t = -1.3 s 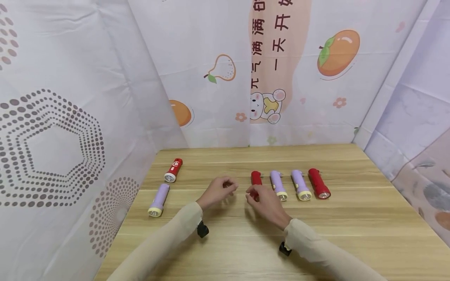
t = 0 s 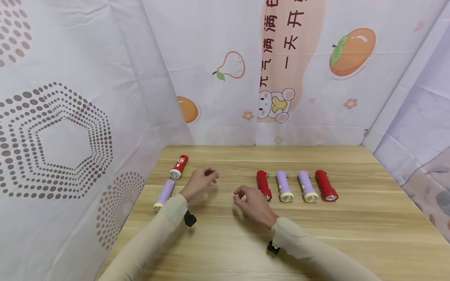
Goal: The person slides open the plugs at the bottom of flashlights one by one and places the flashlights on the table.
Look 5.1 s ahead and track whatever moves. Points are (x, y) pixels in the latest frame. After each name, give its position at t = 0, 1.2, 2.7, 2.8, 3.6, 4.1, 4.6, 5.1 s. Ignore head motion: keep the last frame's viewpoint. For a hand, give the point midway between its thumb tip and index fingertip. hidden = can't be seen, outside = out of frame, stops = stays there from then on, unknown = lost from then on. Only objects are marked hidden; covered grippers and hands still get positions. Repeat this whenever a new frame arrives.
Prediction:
left hand: (217, 174) (167, 169) (166, 180) (166, 180) (167, 181) (168, 183) (167, 182) (170, 180)
right hand: (233, 198) (199, 210) (165, 216) (164, 216) (163, 212) (163, 212) (166, 207) (169, 206)

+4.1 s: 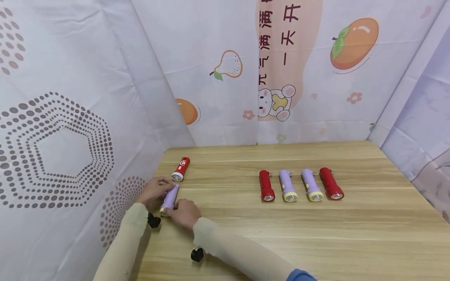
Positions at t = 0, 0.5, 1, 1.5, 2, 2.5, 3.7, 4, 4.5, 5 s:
purple flashlight with yellow rim: (170, 199) (172, 198) (175, 196) (185, 195) (197, 195) (211, 197) (227, 202) (227, 201) (230, 200) (233, 201)
left hand: (170, 186) (169, 184) (172, 183) (180, 182) (193, 181) (205, 183) (222, 187) (222, 187) (224, 186) (229, 189)
right hand: (165, 215) (167, 210) (171, 209) (182, 208) (197, 208) (211, 211) (228, 215) (229, 215) (231, 214) (233, 214)

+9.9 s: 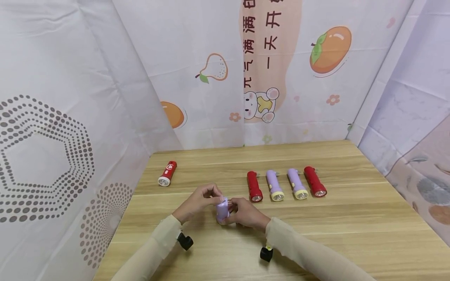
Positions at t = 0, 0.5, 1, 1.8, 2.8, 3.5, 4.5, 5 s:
purple flashlight with yellow rim: (222, 210) (222, 210) (222, 210) (222, 210) (222, 207) (226, 197) (230, 187) (229, 186)
left hand: (219, 201) (219, 201) (220, 200) (218, 203) (217, 197) (221, 180) (224, 171) (226, 171)
right hand: (221, 218) (221, 218) (221, 218) (220, 218) (220, 217) (225, 207) (230, 196) (229, 196)

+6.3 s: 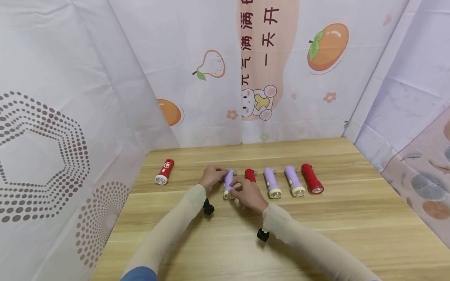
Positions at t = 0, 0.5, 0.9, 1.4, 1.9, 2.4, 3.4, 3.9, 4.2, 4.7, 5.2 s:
left hand: (227, 173) (226, 174) (221, 177) (215, 183) (213, 188) (208, 189) (168, 163) (156, 162) (151, 164) (152, 164) (157, 163)
right hand: (228, 191) (228, 191) (229, 191) (229, 188) (221, 191) (216, 193) (195, 195) (186, 195) (180, 194) (172, 192) (165, 190)

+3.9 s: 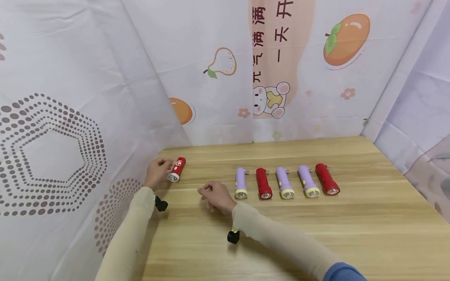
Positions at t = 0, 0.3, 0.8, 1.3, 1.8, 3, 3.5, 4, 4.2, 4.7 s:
red flashlight with white rim and logo: (177, 169) (177, 169) (177, 169) (177, 169) (177, 169) (179, 172) (179, 172) (181, 174) (182, 175) (188, 179)
left hand: (169, 161) (164, 162) (165, 162) (169, 161) (173, 160) (177, 163) (176, 161) (177, 163) (177, 164) (181, 167)
right hand: (197, 193) (191, 192) (184, 190) (177, 188) (176, 185) (175, 183) (175, 186) (178, 184) (180, 184) (186, 189)

